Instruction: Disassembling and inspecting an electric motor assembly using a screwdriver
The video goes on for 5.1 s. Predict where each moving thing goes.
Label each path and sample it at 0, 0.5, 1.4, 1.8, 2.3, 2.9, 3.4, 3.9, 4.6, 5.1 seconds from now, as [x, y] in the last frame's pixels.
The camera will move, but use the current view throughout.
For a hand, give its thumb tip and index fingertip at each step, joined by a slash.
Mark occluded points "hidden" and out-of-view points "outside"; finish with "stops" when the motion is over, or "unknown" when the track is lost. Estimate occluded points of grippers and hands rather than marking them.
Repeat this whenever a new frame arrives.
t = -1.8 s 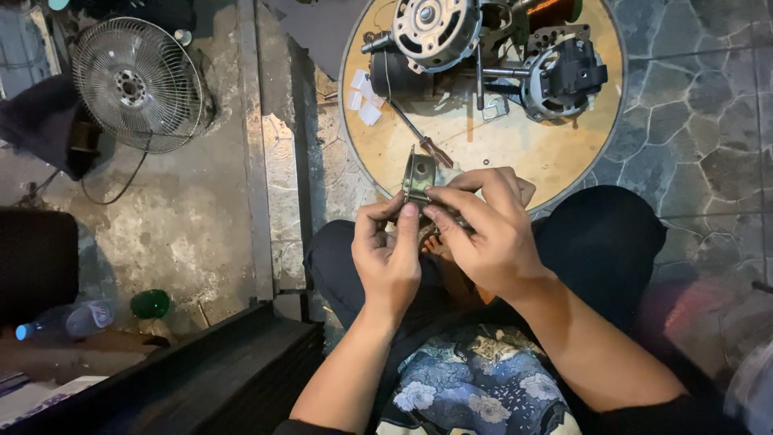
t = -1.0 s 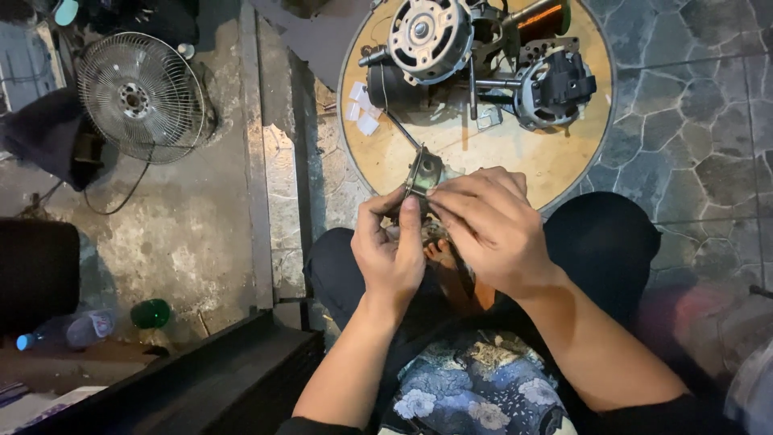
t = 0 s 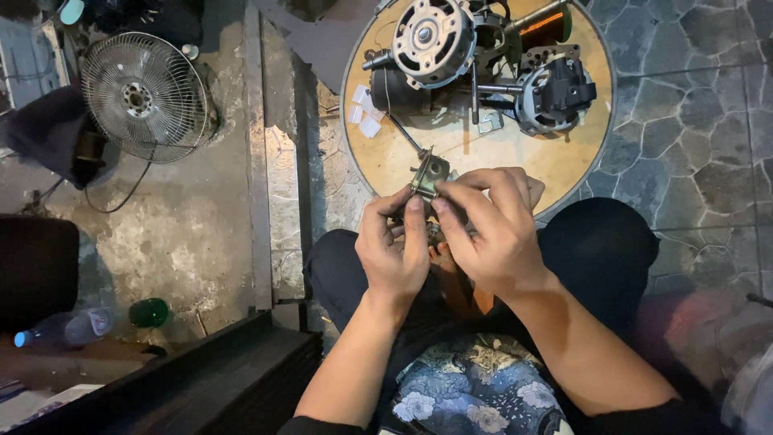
metal motor end cover: [429, 184] [428, 186] [429, 185] [426, 200] [424, 205] [424, 203] [425, 203] [426, 203] [420, 188] [425, 193]
long thin screw: [425, 192] [424, 194] [426, 195] [424, 200] [424, 212] stops
left hand: [411, 205]/[406, 195] [412, 207]/[407, 197] [411, 207]/[407, 195] [405, 192]/[410, 197] [404, 202]/[409, 204] [403, 203]/[409, 207] [406, 203]/[412, 209] [408, 205]/[413, 211] [421, 214]/[407, 205] [416, 211]/[408, 208]
right hand: [440, 197]/[439, 188] [436, 200]/[441, 194] [436, 201]/[442, 195] [437, 200]/[438, 193] [434, 215]/[435, 205] [436, 214]/[436, 204] [444, 207]/[441, 197] [443, 210]/[441, 202] [436, 210]/[439, 200] [433, 214]/[437, 197]

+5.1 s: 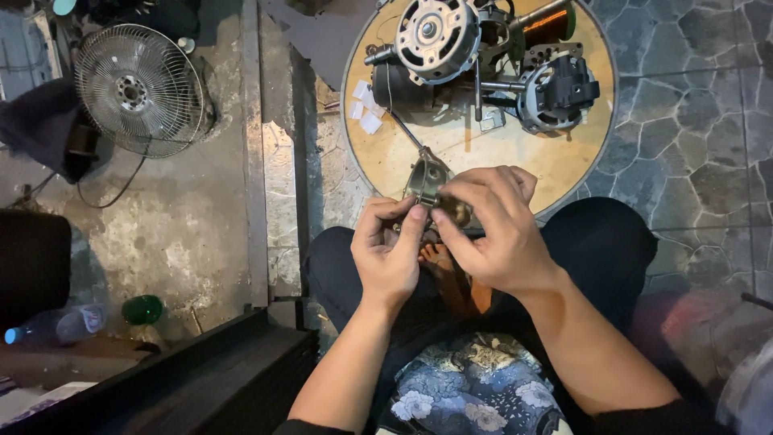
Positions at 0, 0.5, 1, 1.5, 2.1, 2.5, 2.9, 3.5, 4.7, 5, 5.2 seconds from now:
metal motor end cover: [428, 190] [429, 189] [421, 192] [435, 186] [459, 170] [464, 170] [463, 173] [469, 184] [464, 198] stops
long thin screw: [426, 204] [429, 204] [427, 203] [441, 198] [464, 182] [471, 186] [468, 191] [477, 205] [478, 220] stops
left hand: [418, 208]/[409, 204] [419, 208]/[411, 206] [403, 217]/[395, 218] [421, 216]/[415, 216] [453, 194]/[446, 192] [456, 199]/[450, 197] [452, 206]/[446, 206] [462, 210]/[453, 214] [464, 224]/[451, 225] stops
right hand: [435, 211]/[440, 193] [437, 210]/[442, 195] [432, 212]/[432, 194] [444, 206]/[447, 192] [476, 188]/[473, 176] [477, 202]/[484, 173] [480, 201]/[480, 186] [487, 212]/[485, 192] [483, 224]/[483, 206] stops

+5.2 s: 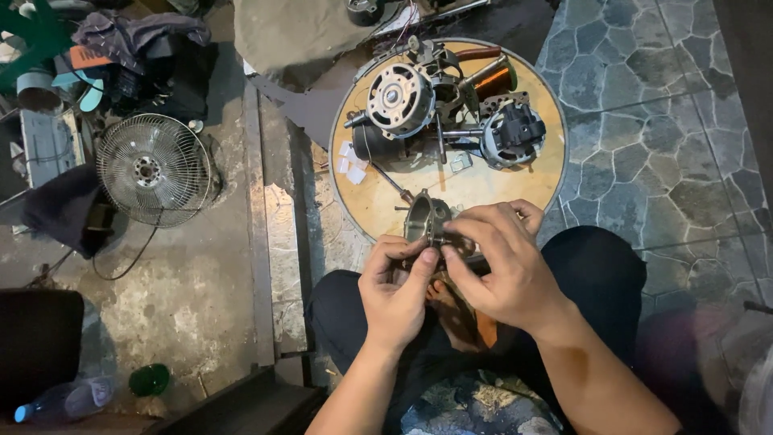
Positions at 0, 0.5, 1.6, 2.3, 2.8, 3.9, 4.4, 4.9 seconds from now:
metal motor end cover: [426, 224] [426, 222] [419, 224] [419, 227] [421, 235] [415, 237] stops
long thin screw: [437, 239] [437, 239] [431, 241] [427, 244] [422, 247] [417, 250] stops
left hand: [432, 249]/[422, 250] [429, 249]/[421, 250] [425, 251]/[416, 250] [421, 252]/[412, 248] [409, 249]/[409, 251] [404, 246]/[408, 247] stops
right hand: [443, 246]/[444, 228] [442, 247]/[442, 233] [435, 247]/[436, 232] [434, 251]/[432, 238] [430, 247]/[428, 243] [421, 255]/[421, 242] [419, 256]/[418, 241] [416, 261]/[418, 242]

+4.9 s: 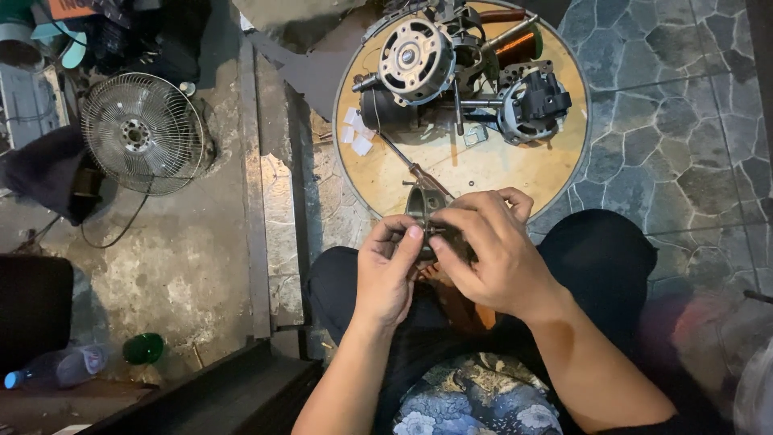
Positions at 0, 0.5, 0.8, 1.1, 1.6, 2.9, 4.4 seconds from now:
metal motor end cover: [426, 216] [410, 222] [413, 215] [423, 210] [424, 205] [432, 214] [431, 218]
long thin screw: [431, 231] [415, 235] [419, 229] [426, 225] [428, 219] stops
left hand: [415, 226]/[417, 227] [397, 235]/[400, 235] [402, 227]/[403, 228] [415, 220]/[413, 220] [422, 220]/[418, 215] [421, 221]/[422, 215] [421, 228]/[405, 212]
right hand: [432, 239]/[436, 219] [415, 243]/[418, 224] [419, 236]/[420, 222] [432, 230]/[433, 218] [436, 222]/[436, 214] [437, 221]/[443, 211] [443, 219]/[447, 213]

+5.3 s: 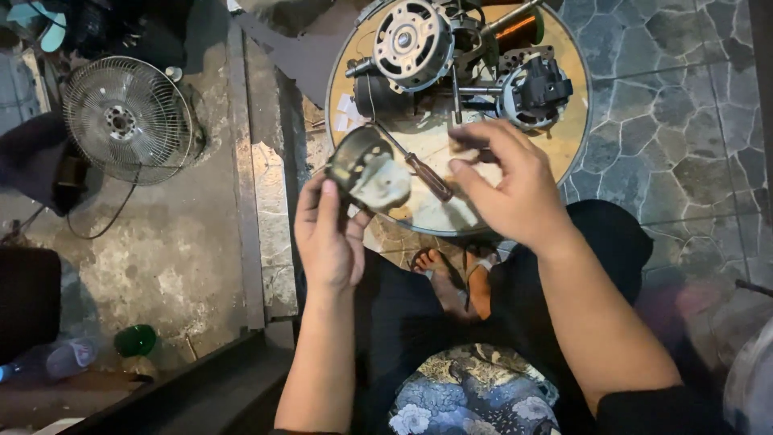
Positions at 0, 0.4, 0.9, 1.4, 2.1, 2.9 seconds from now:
metal motor end cover: [368, 170] [357, 192] [400, 210] [413, 210] [398, 200] [409, 200]
left hand: [328, 188]/[332, 176] [317, 210]/[321, 204] [365, 217]/[362, 210] [425, 236]/[424, 224] [367, 207]/[360, 199] [370, 205]/[368, 203]
right hand: [456, 165]/[456, 133] [387, 168]/[397, 175] [440, 177]/[442, 160] [426, 212]/[426, 201] [458, 179]/[455, 157] [478, 168]/[479, 162]

